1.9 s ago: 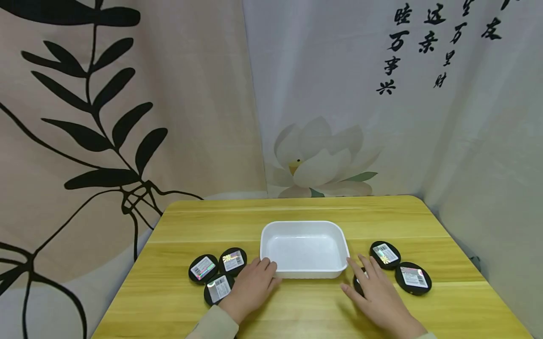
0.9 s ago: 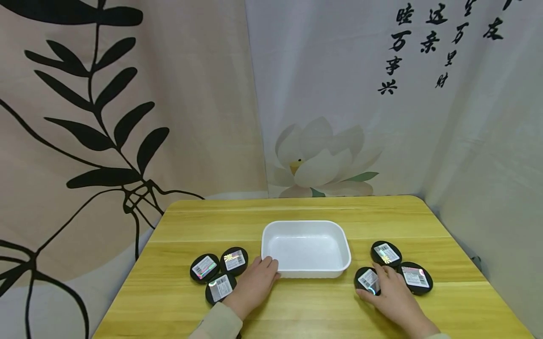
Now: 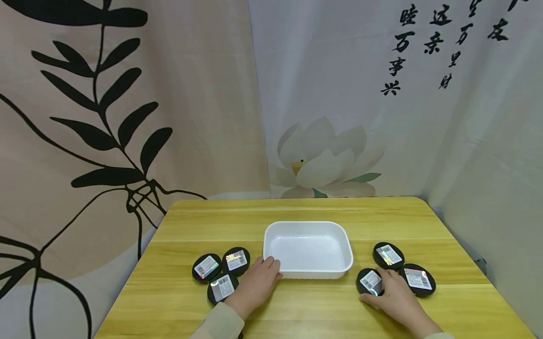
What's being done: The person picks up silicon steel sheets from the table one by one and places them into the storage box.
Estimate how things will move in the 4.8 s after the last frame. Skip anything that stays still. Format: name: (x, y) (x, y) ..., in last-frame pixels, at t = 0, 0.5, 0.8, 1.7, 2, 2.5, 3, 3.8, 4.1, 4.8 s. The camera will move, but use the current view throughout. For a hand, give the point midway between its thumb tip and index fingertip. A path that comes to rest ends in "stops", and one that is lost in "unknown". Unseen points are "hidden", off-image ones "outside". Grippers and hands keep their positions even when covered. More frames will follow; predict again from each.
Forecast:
black round silicon steel sheet with label: (371, 282) (370, 282) (370, 280) (369, 269) (369, 266) (367, 262) (367, 261) (360, 257) (359, 257) (352, 252)
right hand: (363, 280) (363, 280) (363, 279) (363, 268) (362, 265) (360, 261) (361, 260) (354, 257) (352, 256) (346, 252)

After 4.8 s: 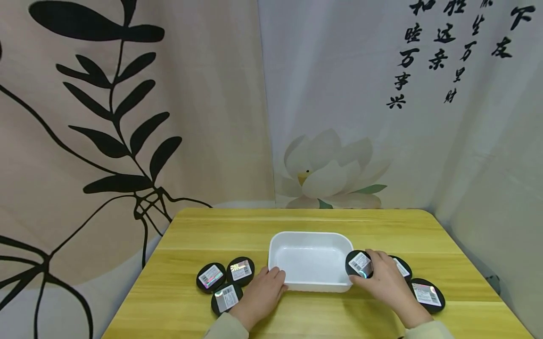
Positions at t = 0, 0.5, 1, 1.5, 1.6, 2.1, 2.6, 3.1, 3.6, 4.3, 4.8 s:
black round silicon steel sheet with label: (359, 264) (354, 262) (346, 260) (338, 257) (336, 256) (324, 253) (314, 251) (310, 250) (305, 251) (298, 250) (294, 251)
right hand: (352, 263) (347, 261) (340, 260) (331, 257) (329, 257) (317, 252) (307, 250) (304, 251) (298, 252) (292, 251) (288, 252)

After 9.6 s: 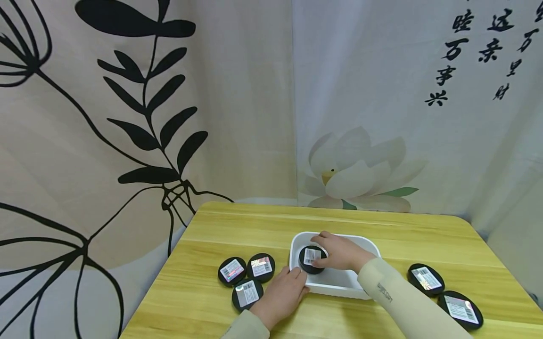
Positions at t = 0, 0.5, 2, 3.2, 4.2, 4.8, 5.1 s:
right hand: (307, 251) (310, 250) (331, 259) (344, 265) (358, 265) (364, 266) (367, 266)

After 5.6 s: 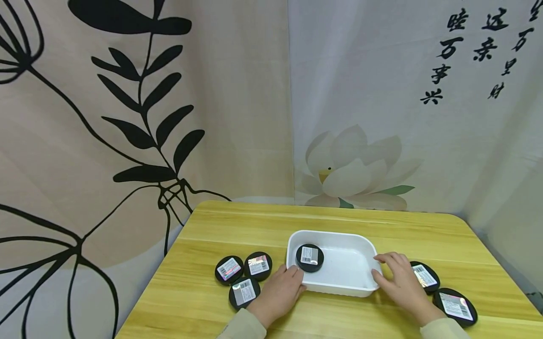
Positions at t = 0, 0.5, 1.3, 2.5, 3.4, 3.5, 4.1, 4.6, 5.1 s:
right hand: (367, 264) (371, 264) (385, 264) (402, 264) (410, 265) (411, 265) (412, 268) (412, 269) (412, 272)

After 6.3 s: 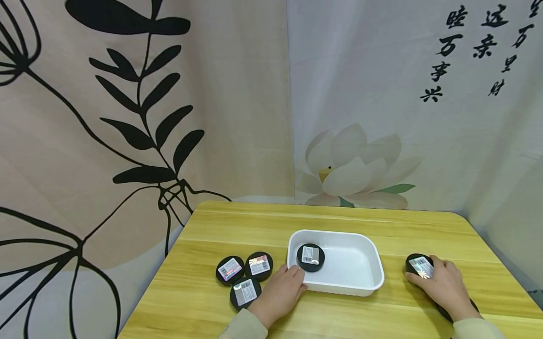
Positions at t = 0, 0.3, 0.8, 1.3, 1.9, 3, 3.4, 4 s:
black round silicon steel sheet with label: (421, 267) (420, 267) (416, 263) (412, 258) (408, 256) (395, 248) (387, 244) (378, 244)
right hand: (414, 263) (414, 262) (410, 259) (406, 254) (401, 252) (387, 245) (380, 242) (371, 242)

